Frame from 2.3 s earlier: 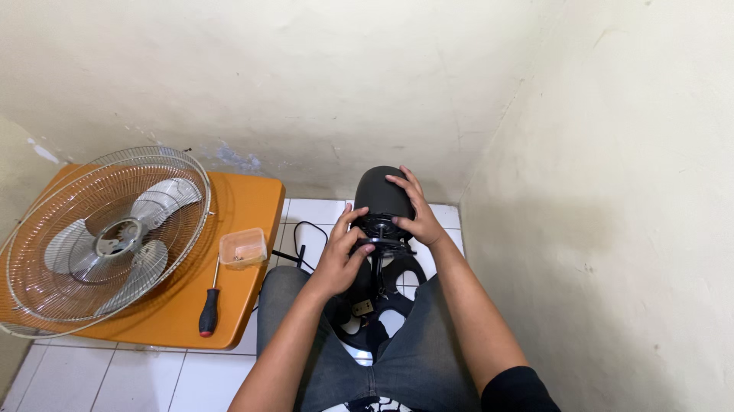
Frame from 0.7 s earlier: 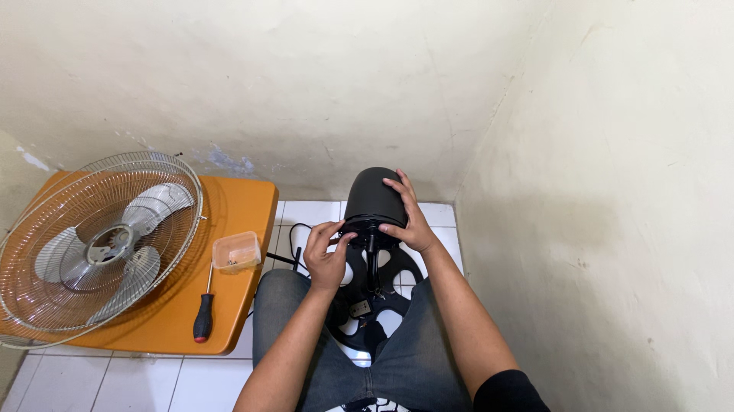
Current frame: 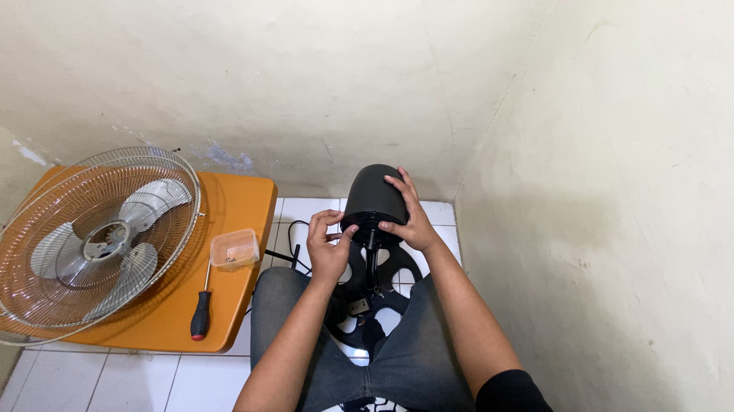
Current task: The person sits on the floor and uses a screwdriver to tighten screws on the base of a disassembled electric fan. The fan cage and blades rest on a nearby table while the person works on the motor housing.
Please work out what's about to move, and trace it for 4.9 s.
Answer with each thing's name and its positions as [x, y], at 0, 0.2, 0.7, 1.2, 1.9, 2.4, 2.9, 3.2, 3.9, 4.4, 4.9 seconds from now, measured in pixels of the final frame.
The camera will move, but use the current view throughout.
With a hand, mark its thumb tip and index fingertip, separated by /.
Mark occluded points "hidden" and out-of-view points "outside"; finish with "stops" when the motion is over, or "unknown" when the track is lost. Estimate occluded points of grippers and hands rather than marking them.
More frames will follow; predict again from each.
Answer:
left hand: [355, 228]/[345, 216] [355, 226]/[343, 212] [364, 203]/[376, 193] [367, 203]/[380, 198] [382, 203]/[381, 194] [384, 203]/[376, 189] [364, 201]/[377, 188] [362, 197]/[377, 185] [359, 201]/[368, 184] [362, 241]/[364, 234] [364, 238]/[367, 236]
right hand: [378, 229]/[386, 178] [377, 230]/[387, 178] [382, 225]/[391, 181] [399, 199]/[396, 177] [379, 185]/[388, 164] [381, 184]/[387, 161] [404, 186]/[399, 169] [408, 214]/[394, 198] [381, 230]/[379, 225] [384, 227]/[382, 223] [386, 226]/[384, 227]

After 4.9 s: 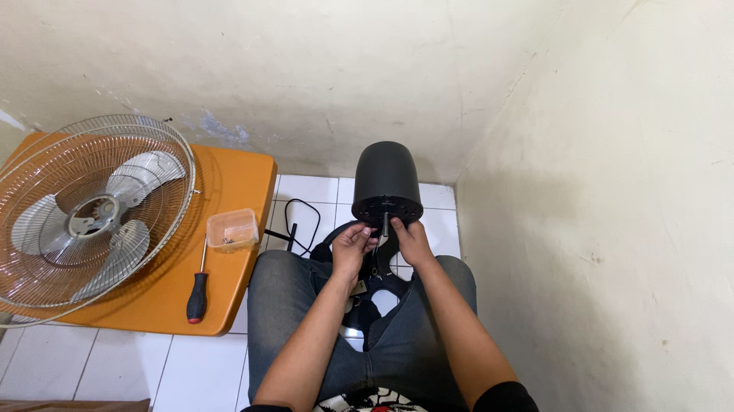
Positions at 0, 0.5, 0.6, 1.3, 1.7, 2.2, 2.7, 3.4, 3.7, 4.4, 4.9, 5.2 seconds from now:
small clear plastic container: [232, 229] [232, 229] [232, 229] [232, 229] [232, 229] [232, 229] [232, 229] [232, 229] [226, 236] [231, 248] stops
left hand: [368, 228]/[371, 226] [369, 229]/[371, 227] [368, 229]/[370, 226] [367, 231]/[368, 227] [365, 229]/[363, 224] [365, 229]/[361, 221] [340, 234]/[339, 222] [223, 267]/[220, 260] [228, 264]/[219, 243] [236, 276]/[229, 263] [227, 278]/[217, 263] [228, 275]/[221, 266]
right hand: [391, 217]/[388, 217] [392, 217]/[393, 224] [392, 217]/[395, 223] [386, 227]/[425, 187] [389, 226]/[407, 198] [389, 226]/[395, 212] [394, 237]/[422, 218] [293, 268]/[293, 251] [252, 259]/[249, 227] [249, 257]/[247, 252] [252, 258]/[243, 250] [248, 257]/[240, 246]

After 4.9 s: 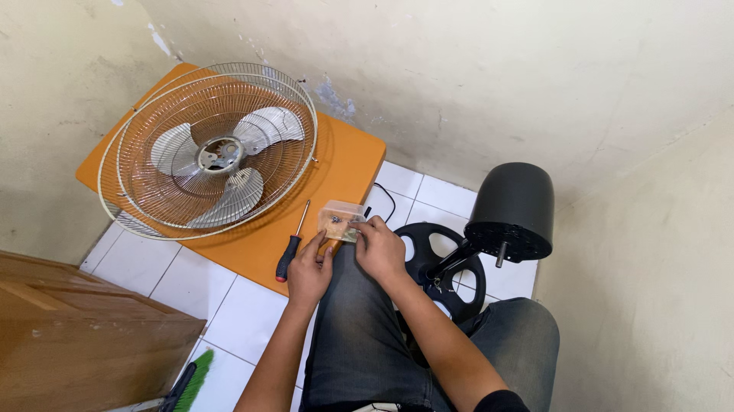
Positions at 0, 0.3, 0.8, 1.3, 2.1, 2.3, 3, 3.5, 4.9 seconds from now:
small clear plastic container: [342, 221] [338, 223] [335, 220] [334, 220] [334, 219] [335, 218] [333, 218] [322, 210] [334, 205]
black and red screwdriver: [290, 250] [290, 250] [290, 250] [290, 250] [290, 250] [290, 250] [290, 250] [290, 250] [426, 292]
left hand: [330, 249]/[324, 231] [331, 246]/[327, 235] [332, 245]/[328, 238] [330, 249]/[328, 241] [331, 250]/[329, 243] [331, 249]/[328, 243] [329, 248]/[328, 241] [324, 233]/[319, 227] [418, 303]/[427, 277]
right hand: [360, 238]/[353, 227] [358, 237]/[354, 224] [340, 236]/[338, 228] [338, 230]/[337, 228] [332, 228]/[333, 223] [332, 230]/[331, 221] [334, 238]/[330, 223] [336, 221]/[329, 216] [481, 236]/[470, 237]

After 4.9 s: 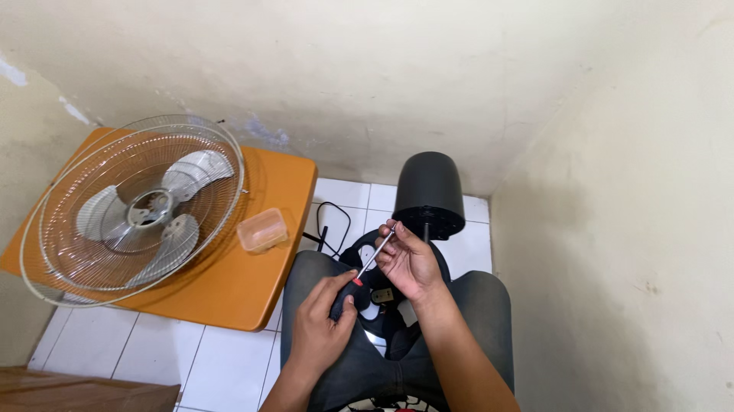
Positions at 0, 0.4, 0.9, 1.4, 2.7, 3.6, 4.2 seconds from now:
black and red screwdriver: [356, 285] [366, 291] [362, 302] [364, 295] [373, 297] [380, 288] [382, 286]
left hand: [351, 297]/[353, 271] [364, 303]/[366, 278] [358, 302]/[367, 284] [359, 302]/[364, 282] [370, 303]/[376, 287] [381, 293]/[383, 276] [382, 290]/[383, 274]
right hand: [401, 223]/[392, 227] [414, 233]/[406, 236] [408, 236]/[398, 238] [404, 241]/[389, 232] [415, 236]/[464, 194] [420, 232]/[464, 199] [418, 232]/[461, 200]

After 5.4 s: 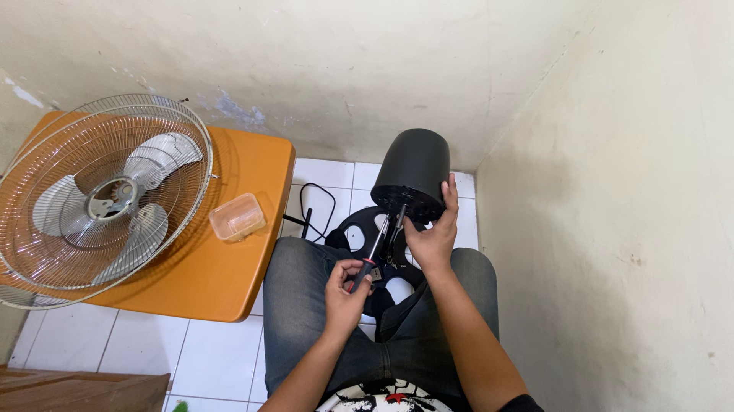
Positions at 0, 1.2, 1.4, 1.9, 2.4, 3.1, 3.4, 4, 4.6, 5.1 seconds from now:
left hand: [367, 275]/[362, 266] [353, 272]/[367, 272] [365, 275]/[367, 265] [361, 273]/[372, 270] [367, 276]/[372, 270] [359, 274]/[370, 277] [367, 274]/[377, 275] [363, 275]/[363, 263] [356, 272]/[367, 265] [357, 270]/[371, 267]

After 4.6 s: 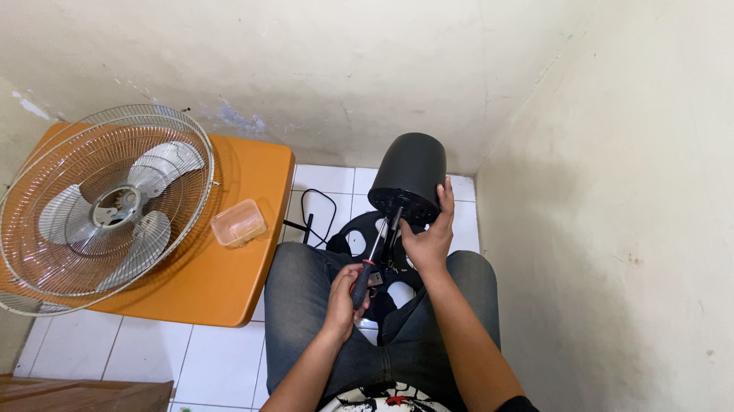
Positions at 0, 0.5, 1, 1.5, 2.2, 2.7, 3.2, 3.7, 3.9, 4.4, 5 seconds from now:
right hand: [401, 219]/[440, 185] [401, 219]/[441, 186] [400, 219]/[441, 185] [415, 214]/[440, 181] [393, 203]/[395, 168] [393, 202]/[394, 172] [393, 203]/[393, 174] [394, 205]/[407, 163] [406, 216]/[410, 164] stops

